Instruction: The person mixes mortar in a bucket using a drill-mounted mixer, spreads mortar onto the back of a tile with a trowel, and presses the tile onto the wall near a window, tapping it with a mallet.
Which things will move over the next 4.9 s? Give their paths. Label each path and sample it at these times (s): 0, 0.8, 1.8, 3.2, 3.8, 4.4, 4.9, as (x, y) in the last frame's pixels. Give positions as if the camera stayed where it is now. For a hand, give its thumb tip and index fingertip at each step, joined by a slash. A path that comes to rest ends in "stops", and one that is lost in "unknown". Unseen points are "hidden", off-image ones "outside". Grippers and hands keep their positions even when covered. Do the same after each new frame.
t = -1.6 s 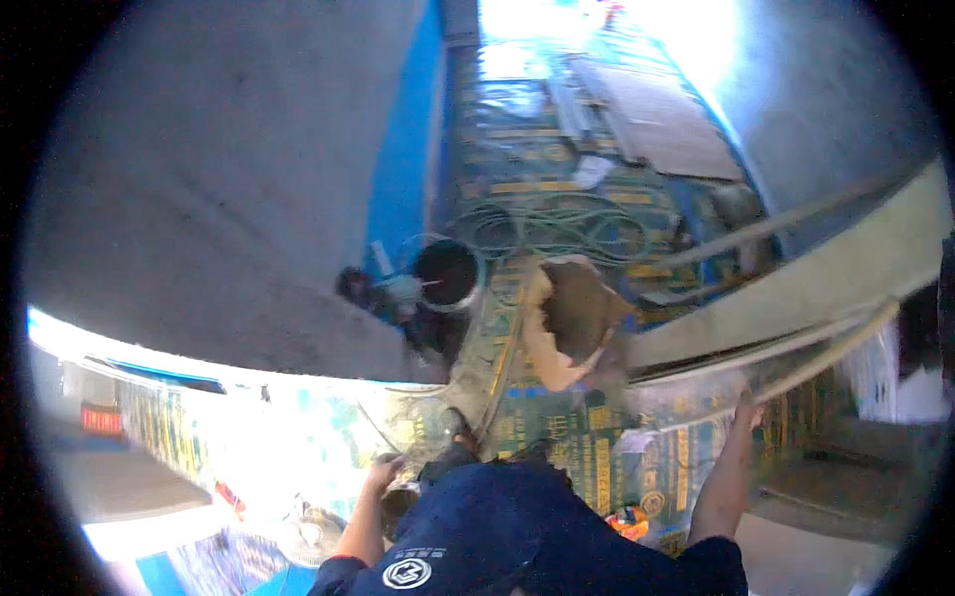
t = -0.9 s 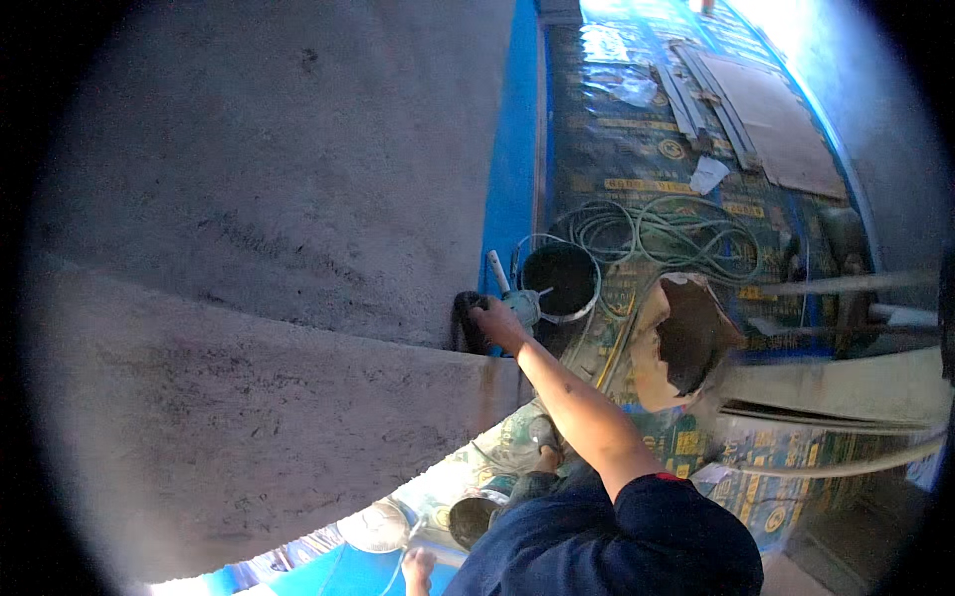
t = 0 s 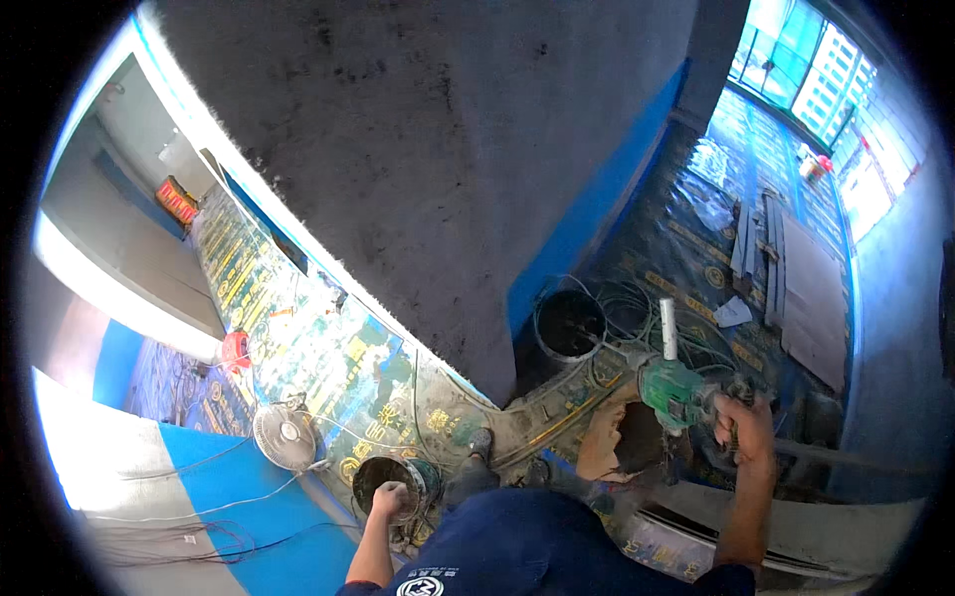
green electric mortar mixer drill: (675, 392) (538, 462) (336, 318) (379, 189) (394, 196) (404, 206) (403, 210)
left hand: (405, 489)/(407, 490) (414, 510)/(416, 511) (352, 516)/(353, 516) (290, 280)/(291, 284) (389, 169)/(392, 168) (393, 170)/(394, 169) (383, 185)/(384, 186)
right hand: (720, 399)/(724, 405) (546, 472)/(564, 472) (310, 307)/(311, 307) (364, 168)/(367, 173) (390, 169)/(400, 174) (393, 205)/(401, 207) (402, 208)/(411, 207)

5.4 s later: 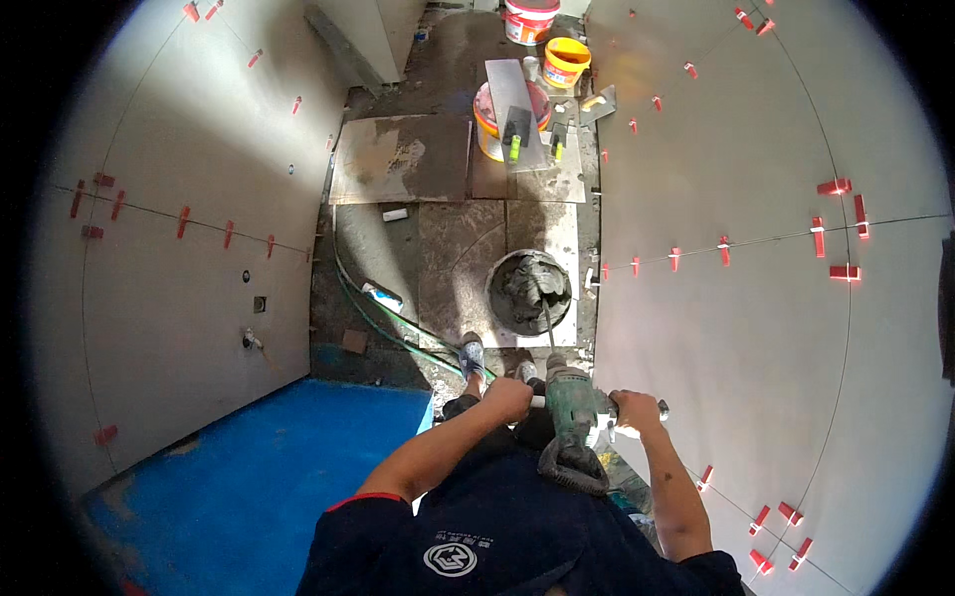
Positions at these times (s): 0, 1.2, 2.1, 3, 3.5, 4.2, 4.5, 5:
green electric mortar mixer drill: (570, 402) (601, 391) (608, 381) (602, 384) (594, 378) (579, 360) (576, 355) (575, 350)
left hand: (521, 407)/(516, 402) (510, 366)/(519, 378) (525, 388)/(518, 406) (517, 398)/(516, 412) (507, 385)/(502, 401) (486, 350)/(484, 358) (483, 341)/(486, 342) (476, 327)/(482, 330)
right hand: (616, 420)/(616, 402) (644, 396)/(644, 382) (658, 369)/(654, 358) (646, 364)/(643, 357) (642, 363)/(636, 353) (636, 356)/(630, 347) (631, 356)/(625, 344) (630, 350)/(623, 340)

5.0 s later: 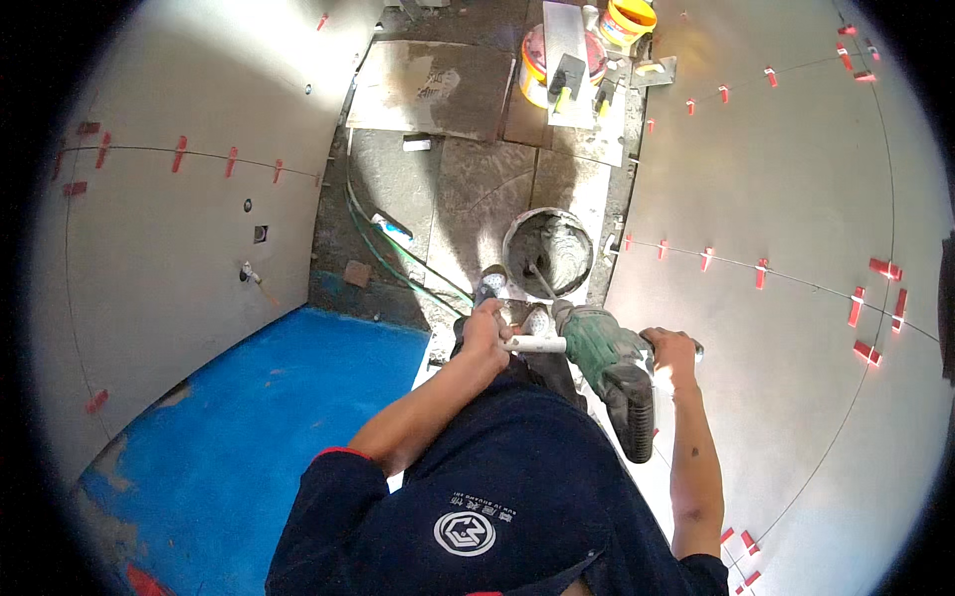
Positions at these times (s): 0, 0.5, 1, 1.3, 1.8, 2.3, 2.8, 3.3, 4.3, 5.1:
green electric mortar mixer drill: (595, 343) (587, 328) (574, 320) (592, 323) (611, 347) (623, 364) (620, 369) (614, 370) (604, 332) (595, 353)
left hand: (498, 301)/(503, 305) (498, 330)/(492, 341) (515, 351)/(515, 361) (527, 347)/(527, 359) (556, 363)/(557, 371) (562, 370)/(564, 377) (558, 368)/(562, 373) (565, 372)/(566, 383) (566, 350)/(549, 377) (552, 327)/(528, 343)
right hand: (649, 353)/(644, 340) (643, 313)/(641, 306) (615, 274)/(611, 273) (636, 286)/(632, 284) (650, 310)/(646, 308) (669, 341)/(665, 338) (667, 352)/(664, 348) (664, 358)/(662, 356) (656, 302)/(655, 304) (634, 377)/(635, 361)

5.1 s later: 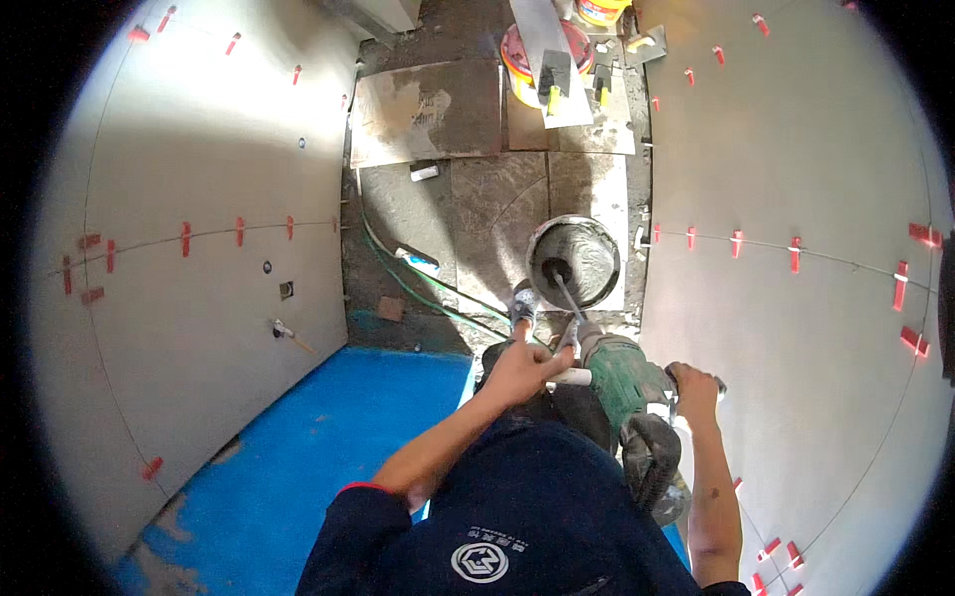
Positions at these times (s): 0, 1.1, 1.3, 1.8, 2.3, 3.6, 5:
green electric mortar mixer drill: (622, 375) (597, 321) (618, 333) (644, 333) (630, 302) (633, 330) (680, 282)
left hand: (569, 360)/(549, 377) (544, 316)/(530, 329) (559, 329)/(546, 345) (570, 338)/(558, 358) (571, 297)/(559, 312) (587, 248)/(577, 266) (667, 153)/(659, 161)
right hand: (669, 391)/(669, 375) (650, 329)/(648, 323) (674, 332)/(673, 326) (703, 327)/(700, 310) (683, 297)/(681, 294) (655, 364)/(659, 353) (691, 343)/(689, 343)

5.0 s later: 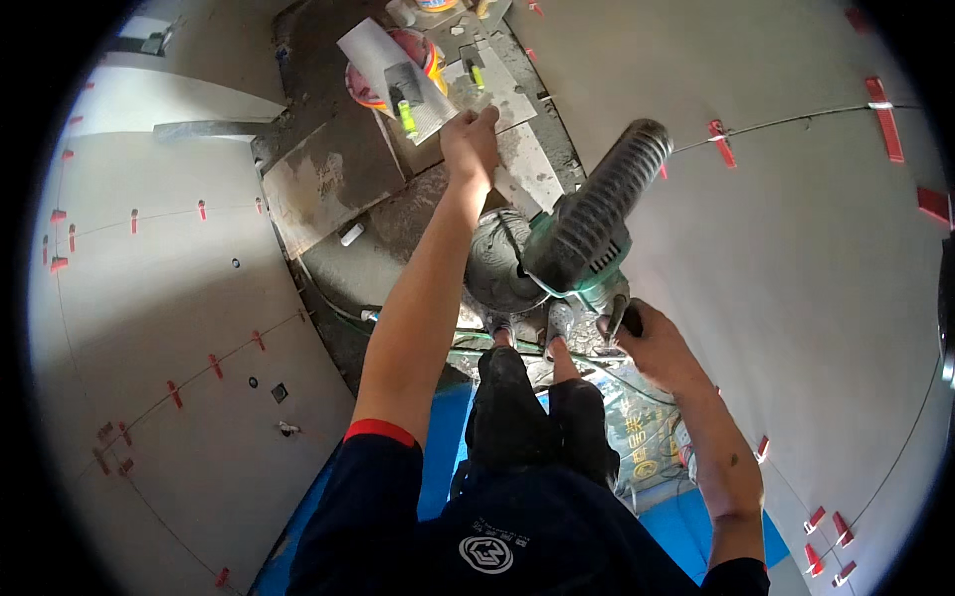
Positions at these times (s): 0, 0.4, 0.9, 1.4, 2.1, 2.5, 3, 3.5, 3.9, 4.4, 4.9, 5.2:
green electric mortar mixer drill: (570, 256) (530, 226) (521, 212) (519, 222) (509, 252) (574, 345) (542, 300) (539, 305) (557, 314) (563, 333) (524, 366) (529, 373)
left hand: (493, 116)/(492, 128) (449, 100)/(449, 114) (462, 82)/(461, 96) (471, 88)/(467, 101) (407, 143)/(409, 152) (518, 391)/(544, 393) (517, 379)/(555, 409) (509, 382)/(547, 416) (535, 376)/(562, 412) (549, 373)/(525, 372) (493, 415)/(512, 430) (478, 418)/(497, 428)
right hand: (608, 327)/(617, 322) (573, 301)/(589, 305) (542, 301)/(559, 323) (526, 306)/(546, 327) (553, 320)/(574, 301) (639, 286)/(619, 276) (566, 214)/(544, 214) (562, 213)/(551, 211) (578, 231)/(567, 233) (573, 293)/(562, 285) (563, 311)/(549, 297) (578, 309)/(566, 302)

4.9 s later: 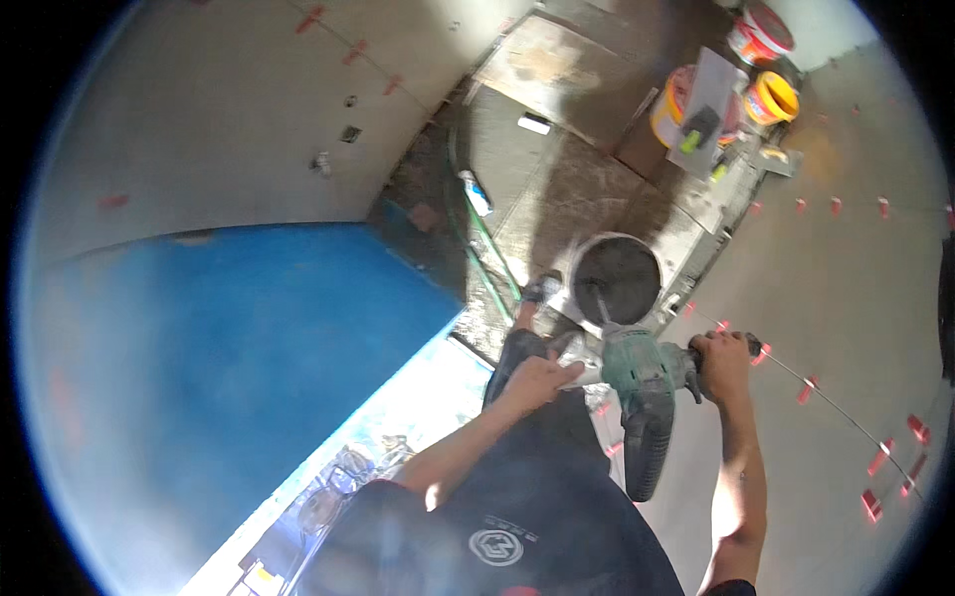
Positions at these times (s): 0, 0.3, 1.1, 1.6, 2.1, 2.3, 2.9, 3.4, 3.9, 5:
green electric mortar mixer drill: (637, 368) (652, 378) (642, 385) (640, 374) (651, 388) (653, 402) (653, 399) (657, 397) (665, 395) (647, 386)
left hand: (578, 372)/(559, 392) (597, 368)/(575, 384) (583, 386)/(559, 406) (577, 386)/(559, 412) (589, 375)/(569, 383) (601, 366)/(577, 371) (625, 345)/(603, 345) (624, 344)/(609, 334) (615, 357)/(593, 362) (601, 361)/(580, 367)
right hand: (693, 368)/(698, 354) (709, 379)/(709, 368) (697, 379)/(702, 363) (707, 355)/(700, 344) (706, 387)/(706, 377) (695, 418)/(697, 406) (683, 429)/(687, 414) (691, 429)/(695, 414) (708, 410)/(715, 404) (692, 400)/(694, 395)

